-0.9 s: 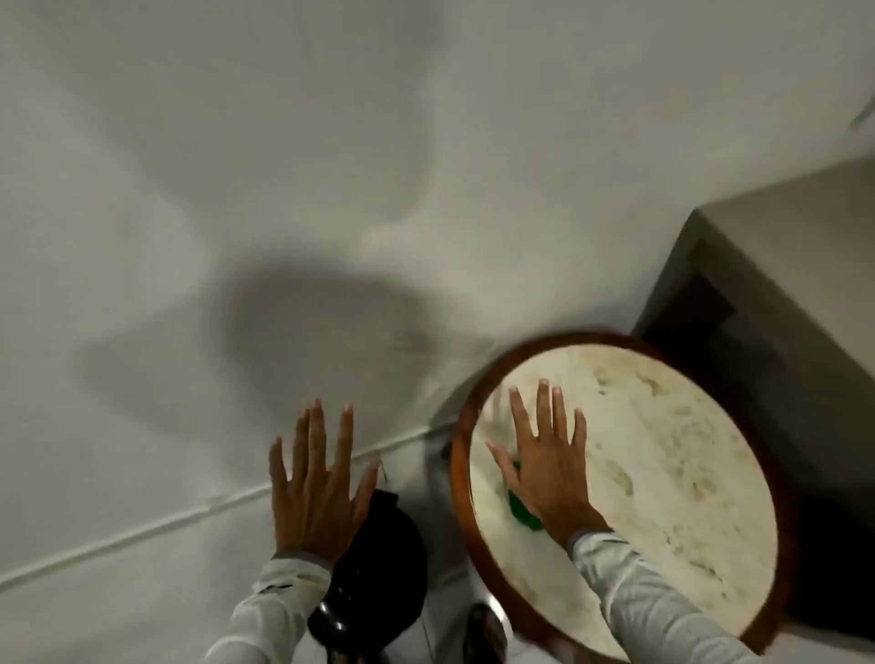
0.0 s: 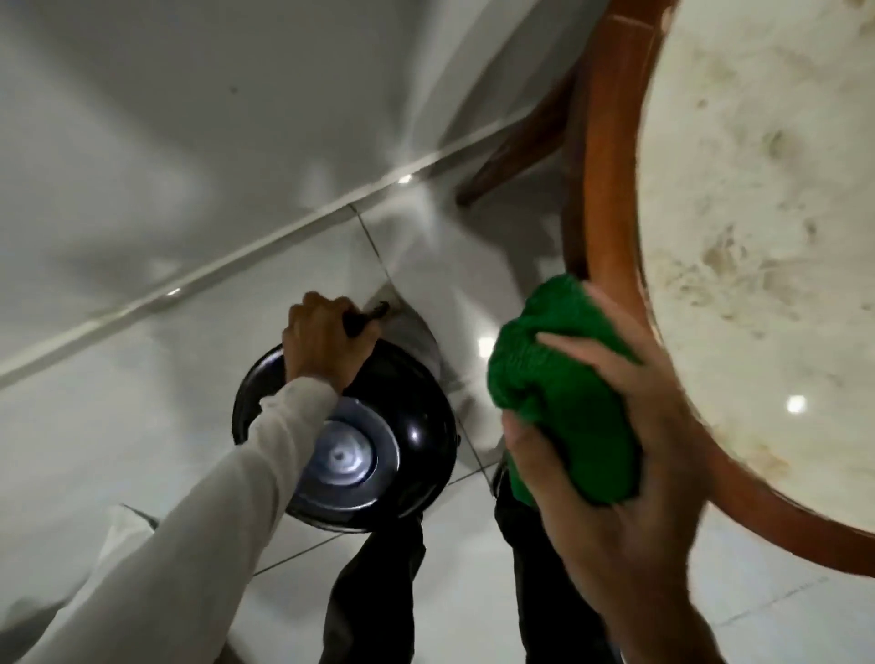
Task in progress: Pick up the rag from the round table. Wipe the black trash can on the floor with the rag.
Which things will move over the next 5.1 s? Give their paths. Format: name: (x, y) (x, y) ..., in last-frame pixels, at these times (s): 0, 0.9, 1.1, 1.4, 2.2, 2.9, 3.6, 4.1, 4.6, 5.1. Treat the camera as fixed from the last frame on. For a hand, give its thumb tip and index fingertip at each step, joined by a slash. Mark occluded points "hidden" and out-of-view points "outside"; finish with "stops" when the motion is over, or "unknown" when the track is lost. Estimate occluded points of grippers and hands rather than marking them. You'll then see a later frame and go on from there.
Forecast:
green rag: (563, 394) (322, 381) (315, 467) (343, 379) (374, 377) (334, 394) (298, 462) (359, 431) (370, 403) (375, 392)
black trash can: (347, 431) (290, 469) (297, 467) (280, 469) (312, 461) (303, 452) hidden hidden (309, 451) (306, 483)
left hand: (373, 320)/(353, 318) (221, 481)/(182, 453) (237, 479)/(200, 444) (264, 441)/(224, 401) (275, 455)/(216, 411) (200, 450)/(195, 417) unknown
right hand: (504, 411)/(531, 347) (320, 388)/(316, 361) (311, 488)/(291, 454) (347, 380)/(338, 355) (373, 373)/(367, 351) (331, 397)/(323, 371) (291, 504)/(269, 474) (351, 455)/(340, 427) (367, 392)/(361, 374) (369, 399)/(377, 369)

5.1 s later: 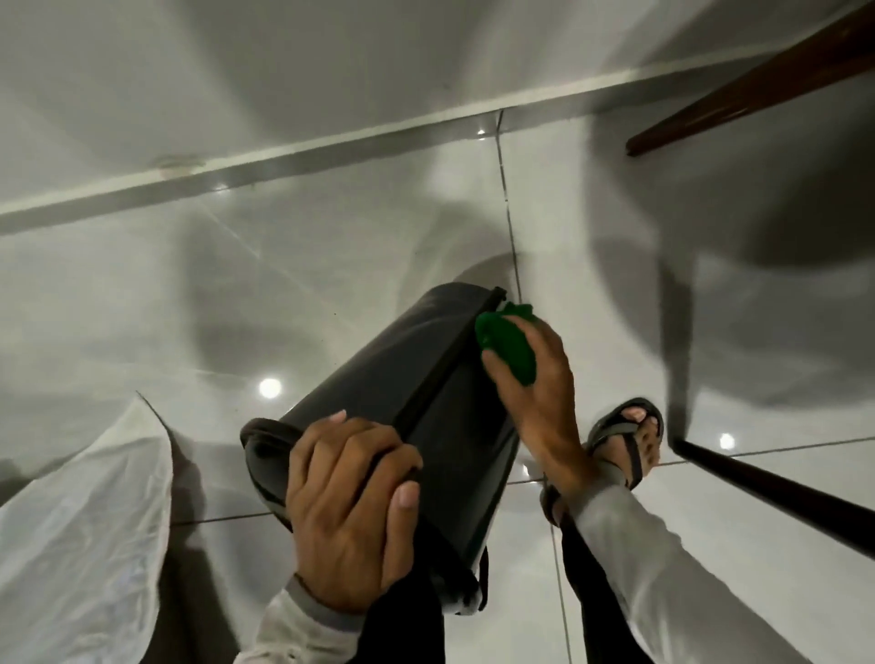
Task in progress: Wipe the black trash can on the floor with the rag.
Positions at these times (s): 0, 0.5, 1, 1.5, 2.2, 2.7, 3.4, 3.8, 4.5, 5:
green rag: (506, 342) (514, 357) (466, 465) (483, 497) (546, 369) (477, 398) (539, 446) (455, 420) (560, 417) (641, 188)
black trash can: (403, 435) (415, 459) (428, 482) (433, 491) (437, 506) (436, 505) (438, 503) (439, 502) (444, 503) (429, 374)
left hand: (396, 463)/(413, 458) (447, 471)/(394, 393) (383, 429)/(354, 362) (373, 443)/(376, 381) (398, 465)/(331, 398) (410, 479)/(339, 414) (403, 455)/(330, 402) (406, 447)/(337, 394) (418, 416)/(406, 413) (315, 245)/(314, 298)
right hand: (485, 351)/(501, 317) (503, 371)/(504, 335) (447, 499)/(425, 458) (479, 522)/(454, 487) (543, 367)/(543, 350) (478, 393)/(457, 376) (546, 458)/(510, 434) (460, 457)/(410, 439) (570, 423)/(540, 412) (694, 179)/(675, 180)

